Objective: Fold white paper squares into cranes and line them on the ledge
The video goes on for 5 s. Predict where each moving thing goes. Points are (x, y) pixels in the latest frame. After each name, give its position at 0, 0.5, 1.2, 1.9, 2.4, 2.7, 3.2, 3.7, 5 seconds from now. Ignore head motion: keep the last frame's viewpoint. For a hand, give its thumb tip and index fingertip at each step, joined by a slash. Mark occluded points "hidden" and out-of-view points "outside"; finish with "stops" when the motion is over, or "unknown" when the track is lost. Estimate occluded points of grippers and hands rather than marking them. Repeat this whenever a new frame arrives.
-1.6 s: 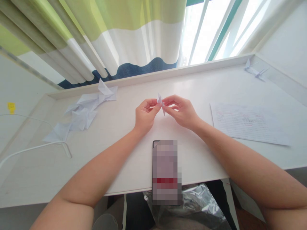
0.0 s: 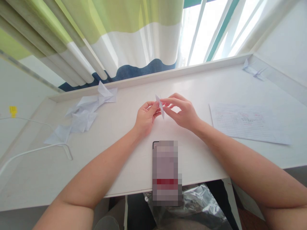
left hand: (160, 101)/(157, 106) (165, 105)/(161, 102) (165, 104)/(163, 105) (165, 107)/(161, 107) (166, 108)/(162, 108) (163, 108)/(163, 106) (160, 109)/(164, 107) (163, 109)/(163, 108) (163, 105)/(155, 102)
right hand: (163, 108)/(157, 104) (162, 108)/(160, 108) (160, 107)/(163, 107) (162, 107)/(165, 109) (162, 106)/(166, 110) (164, 106)/(164, 107) (166, 107)/(165, 109) (167, 107)/(163, 109) (161, 106)/(167, 102)

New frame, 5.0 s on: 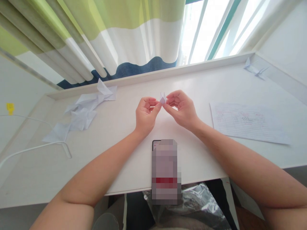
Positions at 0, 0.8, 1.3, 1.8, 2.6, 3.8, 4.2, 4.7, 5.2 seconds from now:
left hand: (163, 103)/(155, 101) (163, 104)/(157, 107) (163, 107)/(161, 103) (165, 106)/(158, 98) (166, 107)/(165, 108) (164, 105)/(151, 108) (163, 105)/(160, 105) (167, 109)/(164, 105) (166, 109)/(163, 104)
right hand: (161, 105)/(167, 101) (162, 104)/(164, 100) (166, 99)/(166, 97) (166, 100)/(166, 91) (164, 103)/(162, 101) (163, 103)/(161, 100) (163, 104)/(163, 99) (163, 104)/(162, 98) (161, 106)/(160, 96)

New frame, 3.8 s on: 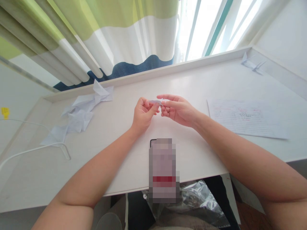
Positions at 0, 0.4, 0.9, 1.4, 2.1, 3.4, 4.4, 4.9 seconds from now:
small white folded paper crane: (156, 102) (160, 101) (163, 100) (163, 99) (161, 101) (162, 101) (158, 100) (159, 100)
left hand: (160, 104)/(148, 107) (160, 104)/(157, 104) (164, 108)/(161, 103) (163, 108)/(160, 103) (160, 104)/(156, 105) stops
right hand: (159, 101)/(157, 99) (159, 103)/(159, 98) (159, 102)/(158, 97) (157, 104)/(156, 95) (156, 109)/(159, 93) (157, 107)/(160, 107) (156, 103)/(163, 106) (158, 104)/(162, 108)

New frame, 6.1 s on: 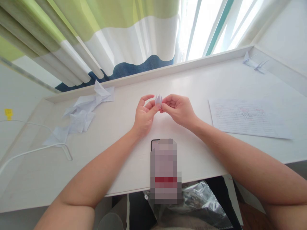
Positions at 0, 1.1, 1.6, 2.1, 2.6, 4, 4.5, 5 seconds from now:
left hand: (162, 104)/(155, 98) (163, 104)/(158, 102) (165, 104)/(165, 109) (164, 103)/(164, 108) (164, 103)/(165, 109) (160, 103)/(164, 109) (159, 101)/(158, 108) (160, 102)/(159, 107)
right hand: (156, 105)/(162, 106) (159, 101)/(162, 104) (158, 103)/(164, 107) (161, 104)/(159, 97) (163, 104)/(161, 107) (160, 106)/(161, 97) (157, 106)/(159, 107) (160, 106)/(161, 92)

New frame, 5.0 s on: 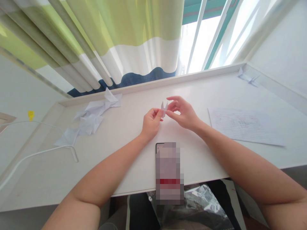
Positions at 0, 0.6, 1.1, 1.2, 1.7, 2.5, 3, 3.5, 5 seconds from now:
right hand: (165, 112)/(166, 100) (170, 106)/(171, 107) stops

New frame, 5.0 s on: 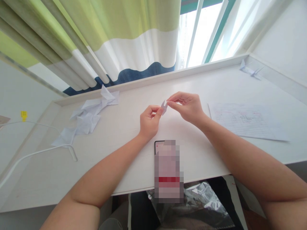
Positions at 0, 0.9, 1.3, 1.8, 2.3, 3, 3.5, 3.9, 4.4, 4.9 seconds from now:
small white folded paper crane: (164, 107) (163, 108) (164, 109) (165, 110) (166, 110) (166, 111) (165, 109) (162, 112) stops
right hand: (167, 103)/(169, 104) (168, 105)/(165, 102) (169, 103)/(165, 104) (168, 104)/(165, 103) (168, 103)/(166, 104) (167, 106)/(166, 105) (171, 104)/(167, 103) (167, 107)/(167, 109) stops

